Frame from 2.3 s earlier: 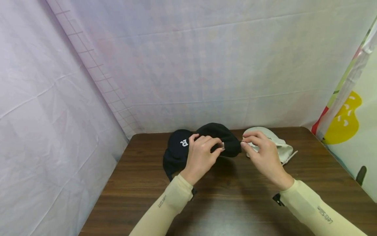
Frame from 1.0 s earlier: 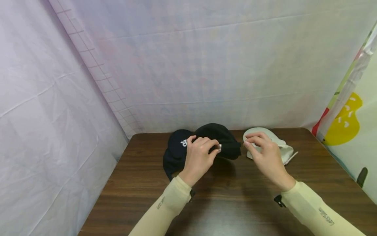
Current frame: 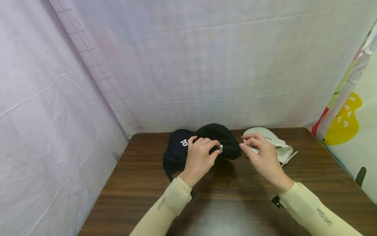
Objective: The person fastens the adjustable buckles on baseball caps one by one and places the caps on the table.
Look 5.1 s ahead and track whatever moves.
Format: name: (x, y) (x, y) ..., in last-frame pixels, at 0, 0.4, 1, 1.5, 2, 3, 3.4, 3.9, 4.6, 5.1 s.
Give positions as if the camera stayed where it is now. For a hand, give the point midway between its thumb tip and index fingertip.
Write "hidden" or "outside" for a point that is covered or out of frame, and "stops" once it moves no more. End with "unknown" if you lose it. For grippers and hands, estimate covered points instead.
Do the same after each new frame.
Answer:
black baseball cap with white R logo: (217, 141) (217, 142) (217, 142) (217, 142) (217, 143) (218, 144) (218, 144) (218, 147) (220, 151) hidden
left hand: (220, 148) (219, 149) (220, 150) (220, 150) (219, 150) (220, 152) (220, 153) (221, 157) (226, 155) unknown
right hand: (240, 147) (242, 145) (243, 146) (243, 147) (244, 147) (244, 149) (245, 149) (246, 150) (247, 152) unknown

